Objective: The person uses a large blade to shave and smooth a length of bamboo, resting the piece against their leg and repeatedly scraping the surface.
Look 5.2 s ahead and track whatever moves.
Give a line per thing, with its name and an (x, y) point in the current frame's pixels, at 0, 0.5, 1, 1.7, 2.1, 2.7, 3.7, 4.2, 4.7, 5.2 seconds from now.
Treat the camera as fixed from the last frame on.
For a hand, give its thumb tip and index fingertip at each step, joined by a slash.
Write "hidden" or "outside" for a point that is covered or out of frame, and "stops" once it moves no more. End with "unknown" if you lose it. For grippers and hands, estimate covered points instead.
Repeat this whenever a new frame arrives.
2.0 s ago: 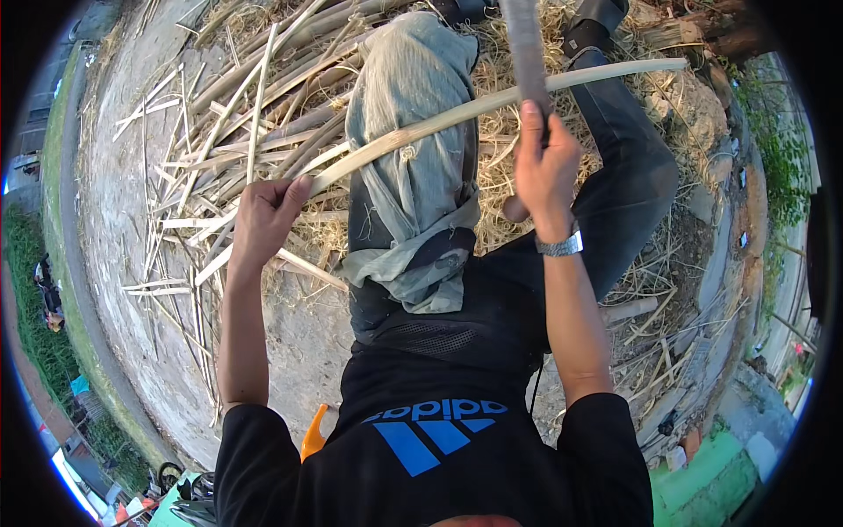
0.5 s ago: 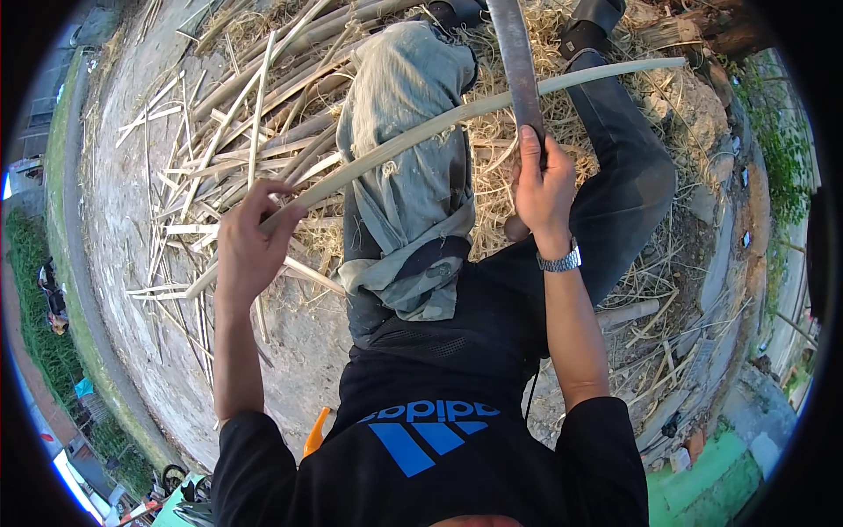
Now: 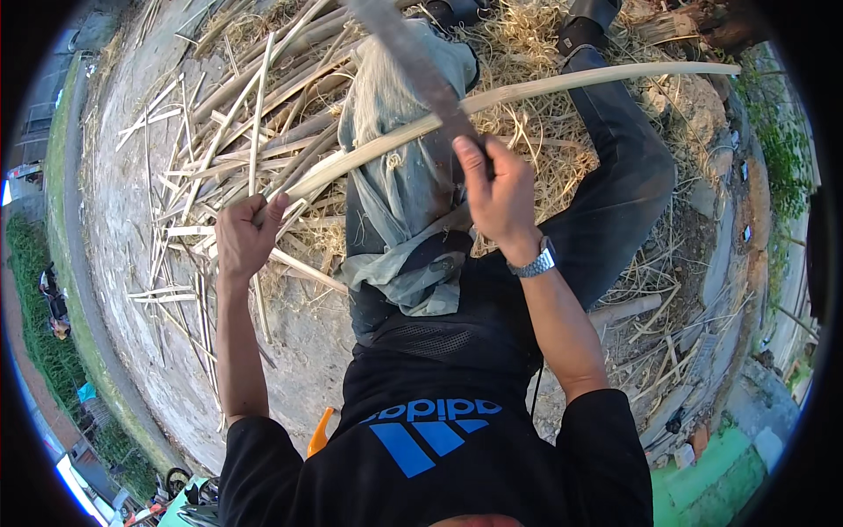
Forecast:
long dark machete: (429, 82) (578, 58) (553, 52) (571, 52) (577, 49) (442, 60) (572, 59) (401, 94) (379, 141) (406, 72)
long pale bamboo strip: (454, 112) (465, 109) (468, 102) (481, 102) (487, 101) (491, 61) (349, 152) (395, 137) (397, 123) (386, 160)
left hand: (286, 189)/(259, 226) (298, 174)/(267, 209) (306, 170)/(281, 208) (311, 157)/(274, 200) (330, 143)/(293, 183) (326, 129)/(325, 168) (264, 160)/(248, 138) (351, 193)/(341, 205) (374, 181)/(368, 194) (353, 228)/(345, 241)
right hand: (463, 139)/(470, 154) (566, 102)/(550, 119) (540, 100)/(528, 119) (560, 100)/(539, 119) (567, 95)/(550, 125) (481, 131)/(464, 169) (565, 142)/(578, 136) (468, 170)/(491, 164) (449, 206)/(483, 193) (463, 117)/(503, 121)

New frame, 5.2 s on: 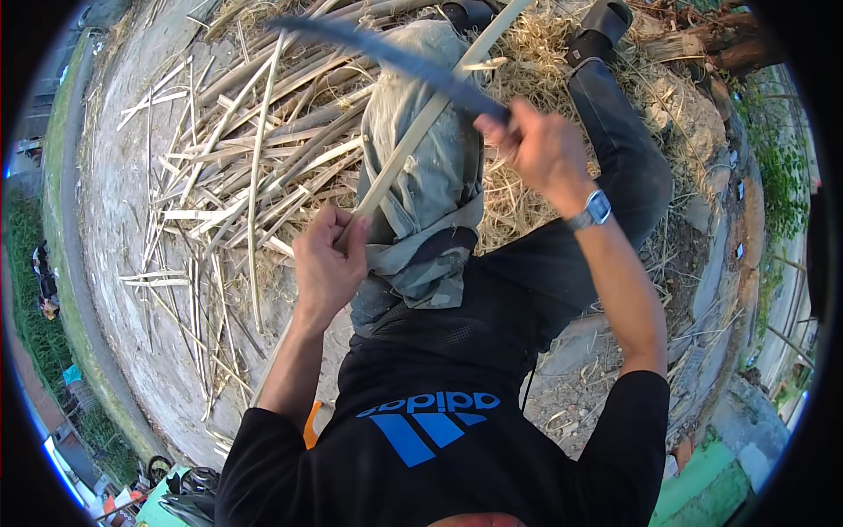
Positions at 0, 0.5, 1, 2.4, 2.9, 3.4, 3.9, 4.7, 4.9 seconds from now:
long dark machete: (428, 72) (558, 49) (420, 86) (420, 87) (422, 78) (476, 44) (399, 112) (458, 66) (498, 50)
long pale bamboo strip: (402, 154) (410, 133) (376, 164) (393, 148) (407, 142) (396, 157) (390, 161) (377, 173) (370, 176)
left hand: (364, 217)/(354, 230) (373, 184)/(370, 199) (294, 253)/(296, 256) (332, 222)/(333, 219) (375, 182)/(372, 188) (353, 212)/(350, 218) (312, 257)/(300, 267) (271, 305)/(261, 313) (262, 312)/(254, 317)
right hand: (480, 120)/(515, 128) (565, 93)/(552, 133) (459, 154)/(480, 168) (470, 145)/(511, 168) (465, 124)/(506, 142) (475, 102)/(511, 130) (442, 160)/(486, 175) (484, 128)/(524, 148) (540, 97)/(564, 128)

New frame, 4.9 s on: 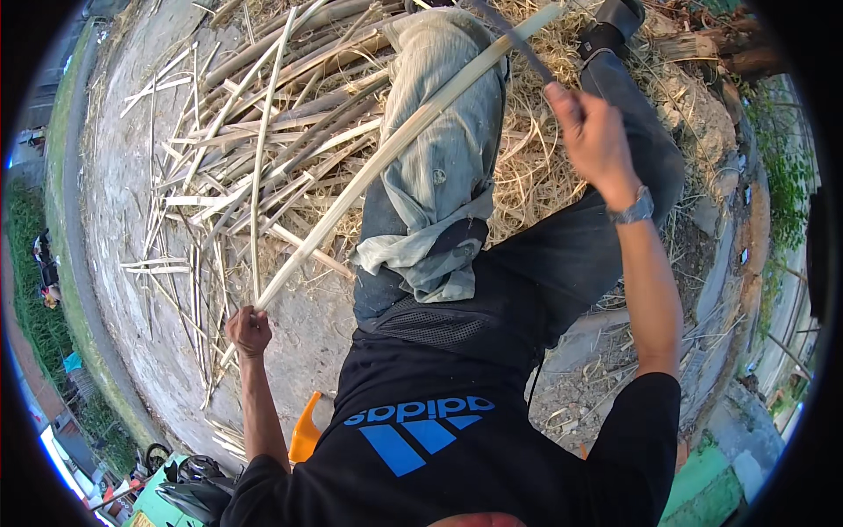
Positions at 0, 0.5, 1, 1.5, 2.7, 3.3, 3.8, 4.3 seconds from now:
long dark machete: (511, 37) (574, 60) (513, 86) (475, 82) (456, 78) (527, 62) (457, 98) (512, 97)
long pale bamboo strip: (375, 165) (371, 110) (420, 106) (430, 101) (417, 110) (401, 125) (414, 120) (446, 96)
left hand: (262, 303)/(254, 308) (321, 203)/(319, 205) (308, 191)/(289, 183) (287, 187)/(269, 200) (267, 204)/(249, 219) (255, 215)/(236, 228) (268, 211)/(247, 225) (311, 175)/(295, 193)
right hand: (554, 87)/(577, 119) (586, 106)/(568, 145) (552, 137)/(538, 162) (500, 135)/(511, 159) (484, 135)/(503, 159) (520, 115)/(537, 150) (500, 150)/(516, 176) (525, 169)/(525, 191)

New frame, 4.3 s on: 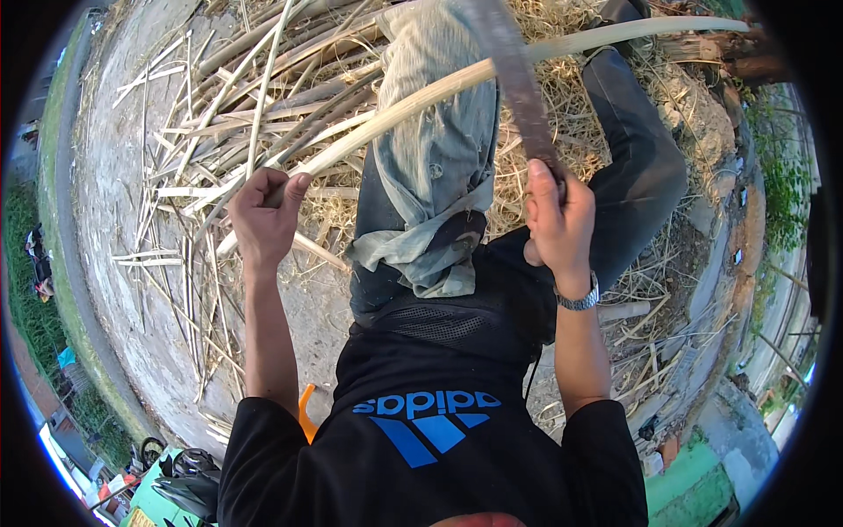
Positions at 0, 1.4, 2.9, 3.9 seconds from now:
long dark machete: (519, 90) (580, 60) (443, 103) (680, 31)
long pale bamboo strip: (448, 86) (398, 111) (409, 161) (406, 131)
left hand: (305, 167)/(290, 186) (308, 171)/(303, 165) (337, 237)/(333, 243) (288, 251)/(289, 251)
right hand: (530, 165)/(529, 187) (567, 116)/(580, 124) (466, 169)/(508, 192) (654, 81)/(629, 117)

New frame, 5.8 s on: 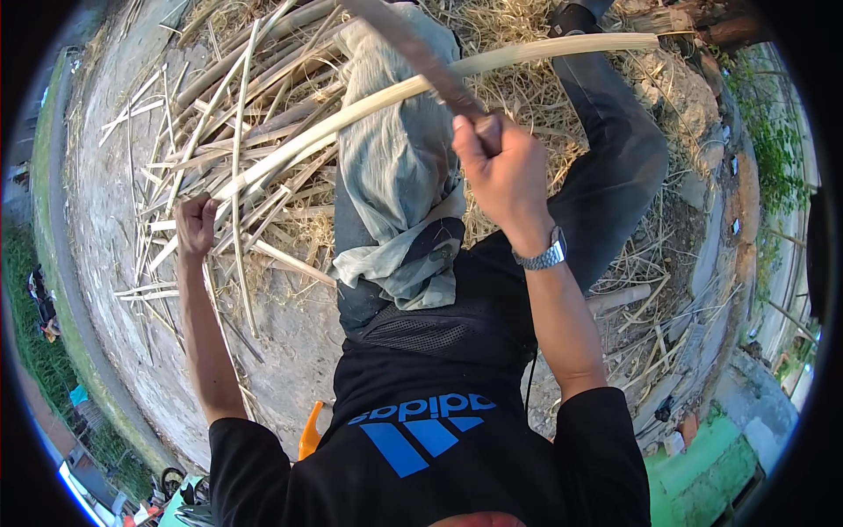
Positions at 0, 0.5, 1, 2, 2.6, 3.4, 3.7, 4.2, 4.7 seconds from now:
long dark machete: (421, 58) (385, 69) (402, 66) (471, 42) (456, 33) (381, 69) (365, 67) (569, 31) (571, 68)
long pale bamboo strip: (395, 92) (392, 100) (383, 95) (391, 92) (396, 90) (394, 92) (395, 87) (177, 126) (370, 135)
left hand: (214, 193)/(209, 210) (234, 186)/(230, 205) (260, 162)/(251, 187) (270, 198)/(258, 215) (303, 191)/(289, 212) (305, 191)/(293, 209) (315, 182)/(302, 202) (139, 108)/(184, 81) (260, 103)/(206, 85)
right hand: (467, 114)/(488, 135) (443, 114)/(467, 135) (456, 116)/(478, 137) (485, 95)/(506, 121) (475, 79)/(498, 105) (428, 100)/(453, 121) (415, 117)/(444, 135) (455, 163)/(474, 165) (586, 191)/(602, 181)

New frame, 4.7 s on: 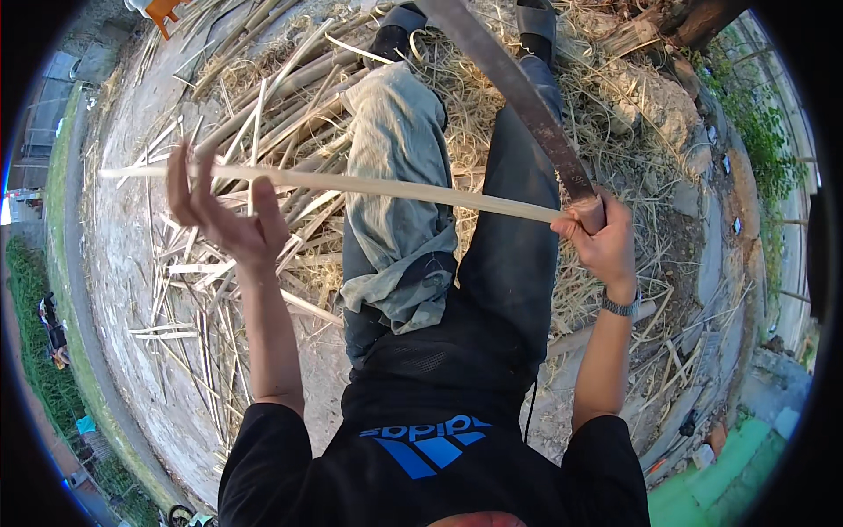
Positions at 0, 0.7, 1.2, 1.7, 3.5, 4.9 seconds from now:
long dark machete: (527, 103) (406, 135) (347, 209) (334, 213) (354, 132) (319, 114)
long pale bamboo strip: (362, 186) (361, 143) (381, 175) (376, 178) (398, 172) (376, 134)
left hand: (269, 162)/(227, 147) (337, 208)/(333, 189) (336, 228)/(335, 232) (344, 223)/(351, 229) (368, 244)/(372, 247) (327, 266)/(335, 270)
right hand: (555, 213)/(571, 201) (474, 213)/(496, 201) (413, 251)/(443, 236) (396, 236)/(430, 226) (409, 173)/(454, 166) (399, 159)/(451, 162)

